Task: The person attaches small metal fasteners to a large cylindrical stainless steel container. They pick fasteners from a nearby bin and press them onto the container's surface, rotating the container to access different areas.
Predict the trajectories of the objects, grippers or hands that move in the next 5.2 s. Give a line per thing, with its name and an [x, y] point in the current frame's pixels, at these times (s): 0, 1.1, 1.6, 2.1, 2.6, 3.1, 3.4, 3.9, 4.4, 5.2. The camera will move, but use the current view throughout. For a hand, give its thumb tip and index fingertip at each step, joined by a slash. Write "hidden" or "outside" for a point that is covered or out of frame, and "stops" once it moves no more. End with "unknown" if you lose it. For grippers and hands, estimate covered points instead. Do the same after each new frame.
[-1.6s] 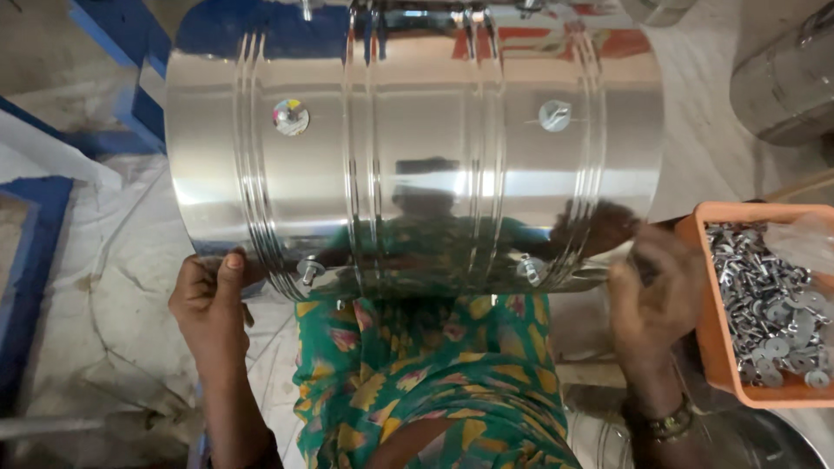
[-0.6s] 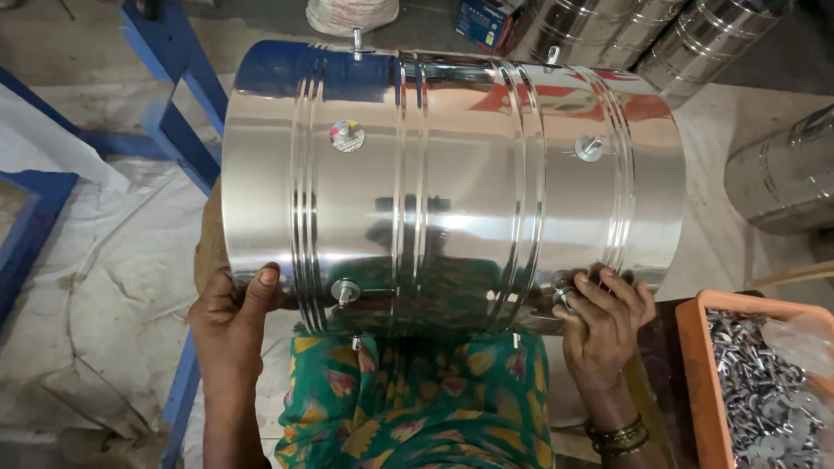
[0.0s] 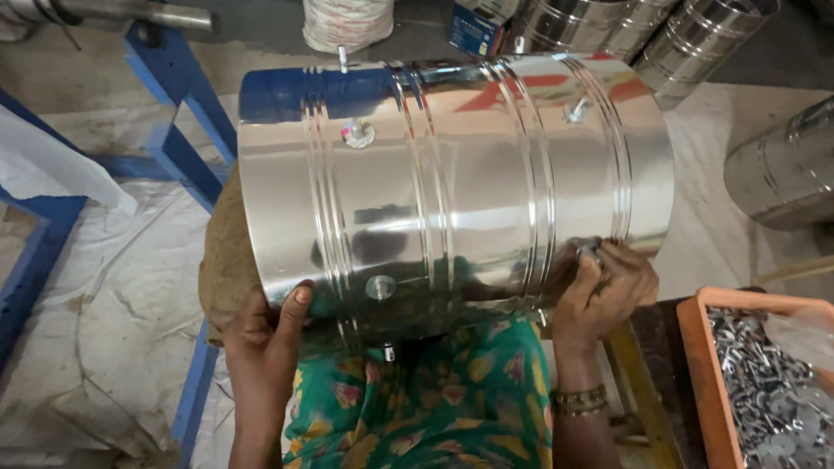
large ribbed stainless steel cylinder with studs: [450, 195] [450, 202] [433, 196] [421, 201] [444, 201] [436, 208] [436, 192] [433, 179] [436, 183] [402, 204]
left hand: [303, 292]/[302, 285] [342, 373]/[341, 371] [278, 359]/[276, 346] [233, 327]/[231, 329] [271, 305]/[260, 308] [279, 309]/[264, 312] [281, 309]/[270, 302] [318, 332]/[308, 330] [309, 339]/[307, 328] [287, 339]/[288, 330]
right hand: [589, 256]/[600, 252] [655, 258]/[668, 244] [617, 289]/[610, 292] [639, 278]/[627, 282] [580, 325]/[605, 309] [558, 303]/[572, 296] [572, 272]/[585, 266] [597, 199]/[608, 213] [595, 206]/[605, 214] [586, 289]/[578, 285]

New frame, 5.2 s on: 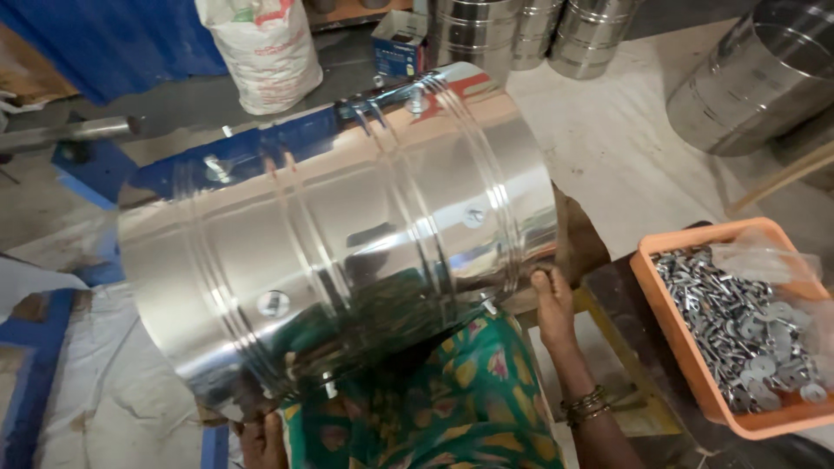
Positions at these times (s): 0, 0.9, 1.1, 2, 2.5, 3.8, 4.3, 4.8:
large ribbed stainless steel cylinder with studs: [345, 241] [340, 262] [347, 251] [351, 251] [341, 251] [364, 246] [354, 251] [360, 243]
left hand: [272, 401]/[273, 391] [194, 394]/[209, 394] [196, 391]/[210, 395] [205, 392]/[215, 383] [193, 387]/[210, 384] [206, 410]/[211, 401] [203, 384]/[214, 382] [213, 385]/[224, 388]
right hand: [535, 270]/[528, 267] [559, 288]/[551, 291] [557, 268]/[551, 269] [490, 288]/[480, 267] [481, 281]/[469, 265] [586, 307]/[570, 310] [527, 298]/[555, 259] [492, 293]/[507, 286]

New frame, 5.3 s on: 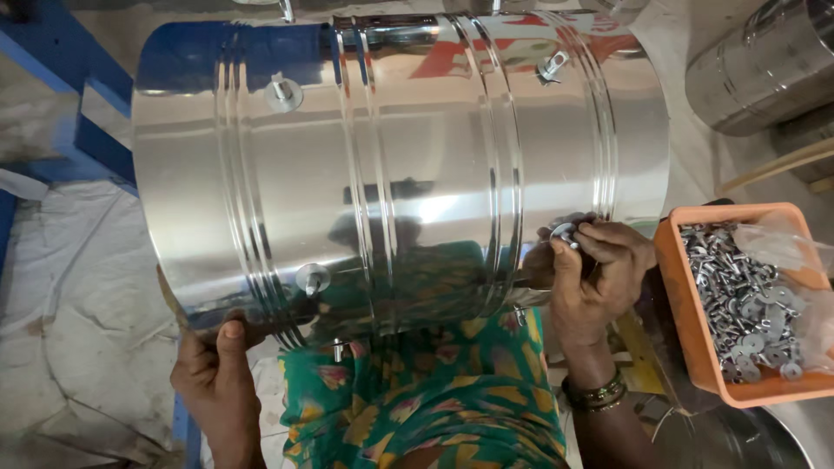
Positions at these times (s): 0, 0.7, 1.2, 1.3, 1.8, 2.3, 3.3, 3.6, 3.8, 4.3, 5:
large ribbed stainless steel cylinder with studs: [401, 176] [403, 183] [415, 191] [406, 190] [401, 177] [395, 171] [410, 191] [414, 188] [416, 181] [414, 196] [416, 181]
left hand: [232, 325]/[236, 320] [232, 352]/[245, 343] [206, 333]/[181, 297] [205, 313]/[203, 311] [207, 321]/[211, 333] [210, 313]/[215, 316] [308, 316]/[274, 319] [308, 317]/[277, 327] [307, 316]/[280, 324] [301, 349]/[284, 348] [320, 341]/[324, 344]
right hand: [552, 236]/[575, 238] [623, 277]/[591, 287] [654, 230]/[694, 186] [634, 244]/[673, 204] [530, 304]/[540, 290] [535, 255]/[548, 249] [604, 228]/[613, 218] [612, 239]/[615, 237] [615, 235]/[610, 242] [612, 245]/[608, 253] [599, 250]/[597, 242]

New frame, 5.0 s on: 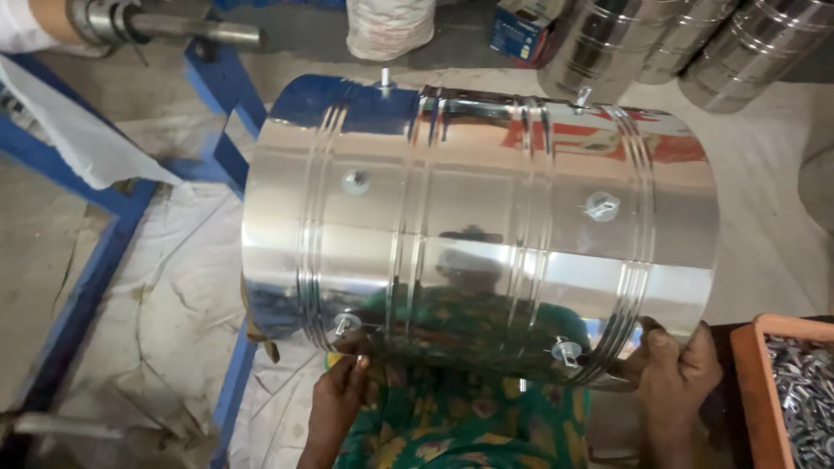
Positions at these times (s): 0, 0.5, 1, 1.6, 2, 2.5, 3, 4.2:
large ribbed stainless steel cylinder with studs: [480, 232] [467, 234] [477, 232] [488, 244] [463, 255] [479, 225] [482, 223] [457, 217]
left hand: [364, 362]/[367, 367] [365, 368]/[359, 369] [320, 350]/[307, 329] [284, 332]/[269, 316] [281, 314]/[238, 282] [361, 365]/[353, 359] [374, 346]/[348, 357] [382, 337]/[373, 349]
right hand: [658, 331]/[657, 323] [656, 335]/[655, 325] [585, 363]/[585, 337] [713, 350]/[701, 344] [648, 261]/[649, 253] [652, 241]/[653, 232] [685, 193]/[699, 168] [658, 281]/[643, 276]

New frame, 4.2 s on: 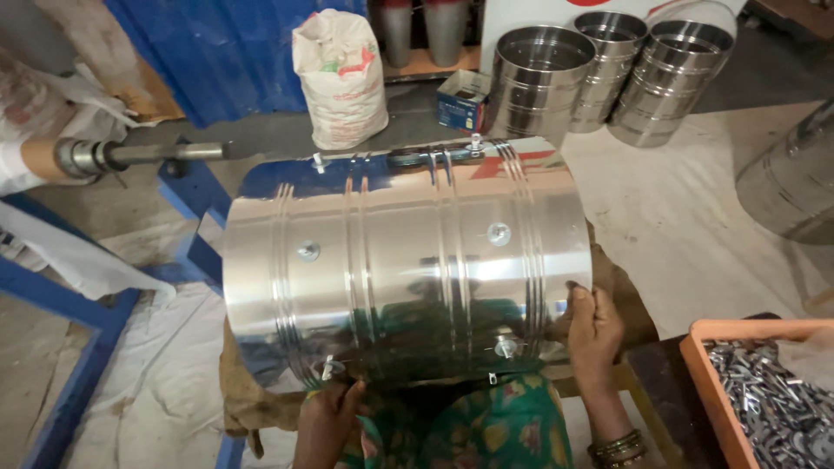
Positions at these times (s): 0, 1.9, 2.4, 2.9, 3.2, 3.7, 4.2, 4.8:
large ribbed stainless steel cylinder with studs: [409, 264] [369, 262] [394, 272] [431, 266] stops
left hand: [361, 386]/[355, 401] [352, 373]/[349, 371] [357, 374]/[358, 371] [367, 380]/[381, 380] [366, 379]/[379, 376] [367, 387]/[375, 382] [373, 391]/[361, 390] [370, 392]/[362, 385]
right hand: [581, 290]/[571, 289] [562, 310]/[561, 323] [581, 301]/[568, 302] [607, 287]/[591, 284] [608, 288]/[592, 284] [606, 291]/[593, 282] [604, 290]/[591, 284] [611, 293]/[594, 294]

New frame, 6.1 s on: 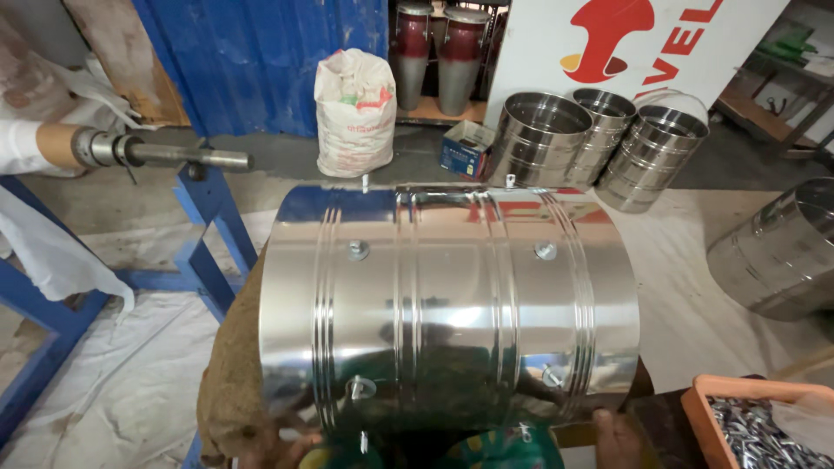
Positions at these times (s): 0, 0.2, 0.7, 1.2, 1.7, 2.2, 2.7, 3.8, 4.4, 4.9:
large ribbed stainless steel cylinder with studs: [448, 310] [449, 312] [466, 304] [463, 302] [467, 302] [460, 310] [463, 306] [469, 299] stops
left hand: [318, 429]/[296, 390] [303, 418]/[297, 413] [291, 318]/[268, 298] [346, 431]/[323, 411] [372, 404]/[350, 421] [358, 402]/[347, 423] [372, 436]/[353, 451] [353, 431]/[369, 432] [358, 436]/[367, 436] [363, 435]/[369, 436]
right hand: [593, 397]/[585, 397] [618, 377]/[608, 376] [636, 309]/[646, 283] [613, 246]/[606, 243] [623, 249]/[616, 246] [618, 251]/[619, 236] [622, 283]/[644, 263] [626, 276]/[637, 259] stops

